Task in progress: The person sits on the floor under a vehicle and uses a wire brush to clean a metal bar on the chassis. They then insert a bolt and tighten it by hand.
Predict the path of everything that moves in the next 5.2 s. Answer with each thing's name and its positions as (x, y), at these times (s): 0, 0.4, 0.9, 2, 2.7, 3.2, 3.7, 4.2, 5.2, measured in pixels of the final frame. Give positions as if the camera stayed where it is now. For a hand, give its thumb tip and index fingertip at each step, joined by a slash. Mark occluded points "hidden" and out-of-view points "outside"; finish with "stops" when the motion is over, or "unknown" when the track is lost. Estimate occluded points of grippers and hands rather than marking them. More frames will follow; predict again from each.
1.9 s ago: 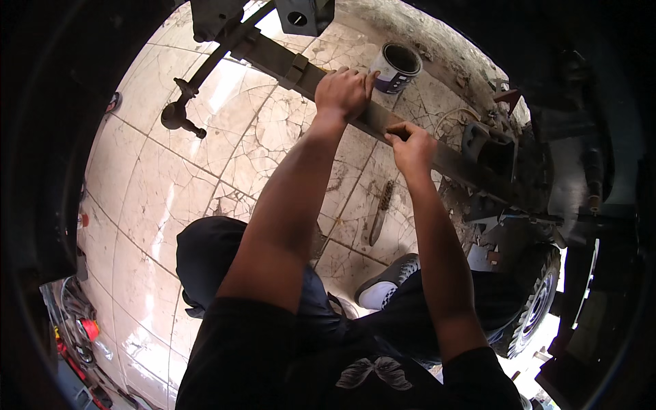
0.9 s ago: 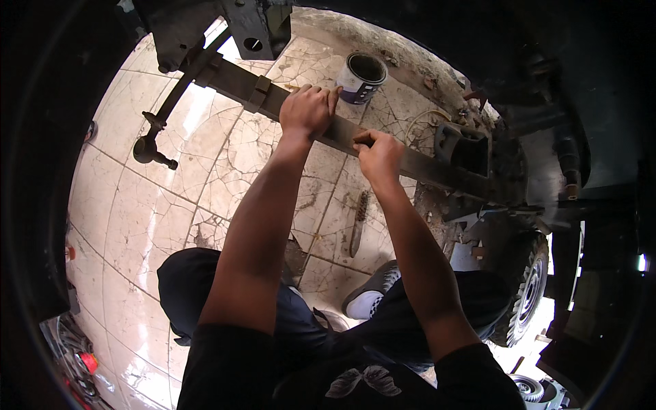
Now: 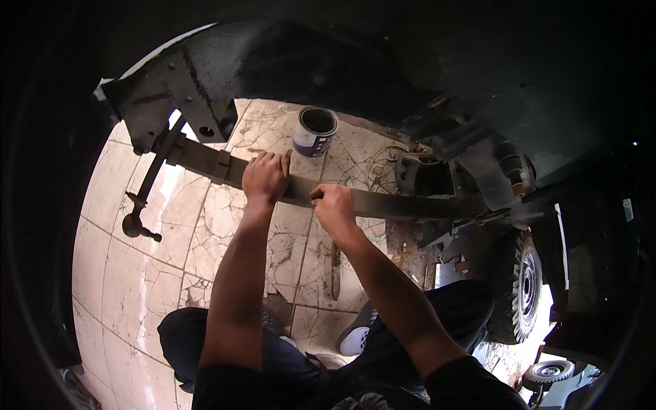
small dark piece of sandpaper: (317, 196) (311, 194) (319, 191) (325, 186) (321, 193) (322, 178) (321, 179) (319, 197) (315, 241)
left hand: (288, 152)/(280, 163) (286, 152)/(279, 161) (290, 151)/(283, 159) (291, 156)/(282, 165) (290, 153)/(280, 164) (292, 150)/(284, 148) (291, 153)/(284, 159) stops
right hand: (316, 199)/(314, 193) (318, 196)/(309, 192) (316, 195)/(312, 190) (318, 189)/(315, 186) (315, 194)/(315, 190) (318, 182)/(317, 180) (315, 185)/(316, 181) (315, 202)/(313, 197) (322, 232)/(314, 237)

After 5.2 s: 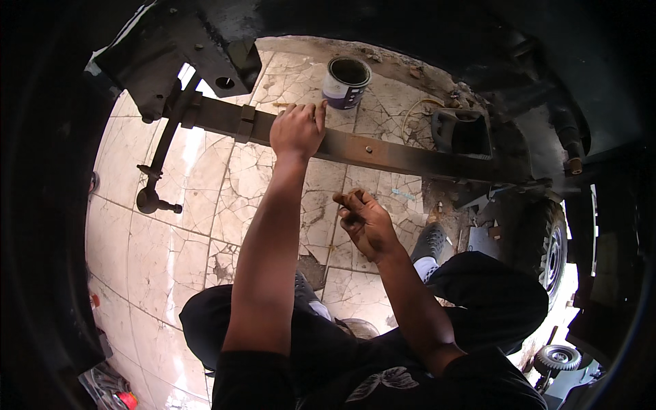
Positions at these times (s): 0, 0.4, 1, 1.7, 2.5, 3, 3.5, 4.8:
small dark piece of sandpaper: (350, 202) (371, 203) (379, 153) hidden hidden hidden hidden hidden
left hand: (322, 103)/(311, 115) (319, 107)/(309, 115) (317, 109)/(309, 114) (316, 106)/(308, 116) (316, 106)/(306, 115) (317, 107)/(309, 113) (310, 110)/(302, 114) (316, 113)/(308, 116)
right hand: (357, 191)/(348, 197) (383, 189)/(371, 190) (365, 146)/(371, 135) (347, 159)/(348, 144) (347, 155)/(347, 143) (345, 145)/(349, 133) (329, 166)/(345, 137) (326, 184)/(351, 137)

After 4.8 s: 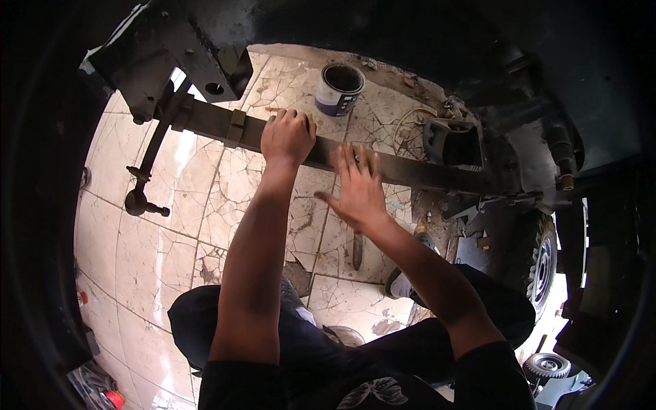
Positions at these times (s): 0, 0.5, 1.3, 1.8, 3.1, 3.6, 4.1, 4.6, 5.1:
right hand: (317, 192)/(344, 146) (313, 177)/(344, 130) (331, 187)/(342, 136) (343, 186)/(341, 151) (333, 175)/(340, 144) (360, 182)/(364, 158) (361, 187)/(365, 155) (367, 173)/(368, 149) (366, 178)/(370, 146)

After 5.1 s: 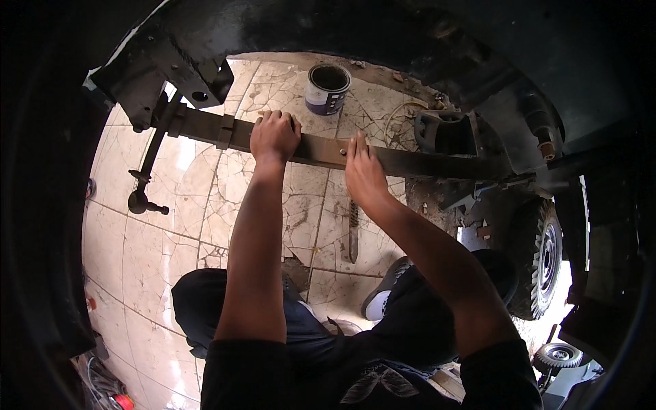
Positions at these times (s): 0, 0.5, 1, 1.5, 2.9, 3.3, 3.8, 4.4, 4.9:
right hand: (354, 171)/(355, 140) (356, 185)/(352, 153) (355, 166)/(357, 141) (350, 170)/(354, 143) (350, 176)/(352, 141) (344, 181)/(350, 146) (343, 168)/(347, 140) (344, 183)/(350, 154) (349, 167)/(354, 140)

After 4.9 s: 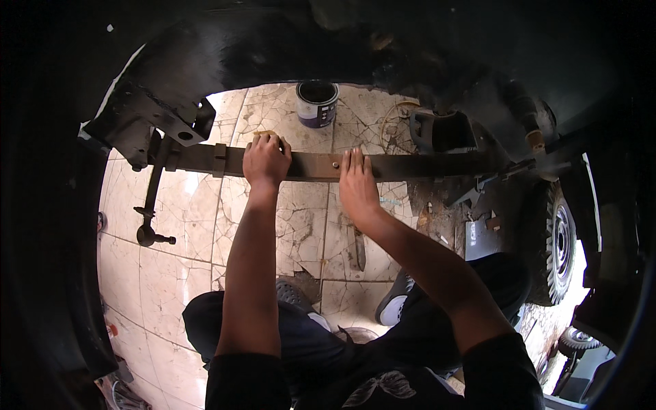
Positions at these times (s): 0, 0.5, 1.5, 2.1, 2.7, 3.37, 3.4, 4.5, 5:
small dark piece of sandpaper: hidden hidden hidden hidden hidden hidden hidden (332, 189) (329, 170)
left hand: (283, 141)/(277, 142) (286, 138)/(279, 140) (290, 147)/(283, 151) (286, 141)/(277, 143) (291, 140)/(282, 142) (287, 145)/(278, 144) (286, 144)/(278, 143) (325, 169)/(333, 172) (323, 177)/(331, 165)
right hand: (347, 178)/(348, 151) (340, 183)/(344, 163) (349, 192)/(349, 166) (347, 189)/(345, 161) (351, 170)/(352, 142) (347, 187)/(344, 160) (347, 184)/(344, 157) (337, 201)/(335, 187) (358, 162)/(362, 150)

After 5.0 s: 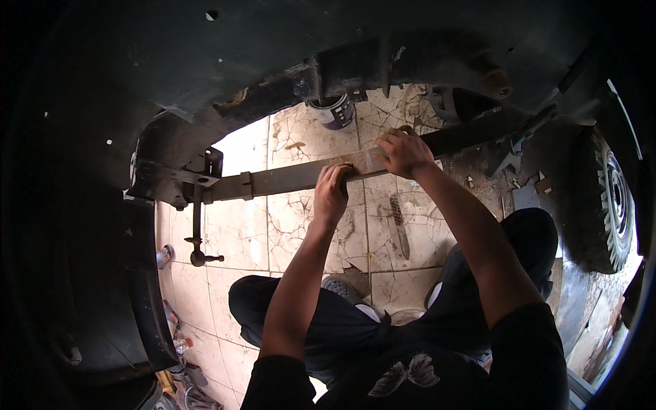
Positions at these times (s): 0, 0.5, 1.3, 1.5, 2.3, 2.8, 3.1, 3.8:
small dark piece of sandpaper: (348, 171) (348, 173) (344, 170) (342, 169) (345, 169) (353, 192) (345, 171) (347, 175)
left hand: (345, 179)/(348, 166) (357, 196)/(355, 176) (350, 204)/(346, 170) (337, 192)/(333, 156) (340, 195)/(334, 154) (352, 215)/(344, 169) (343, 197)/(333, 151) (344, 207)/(338, 162)

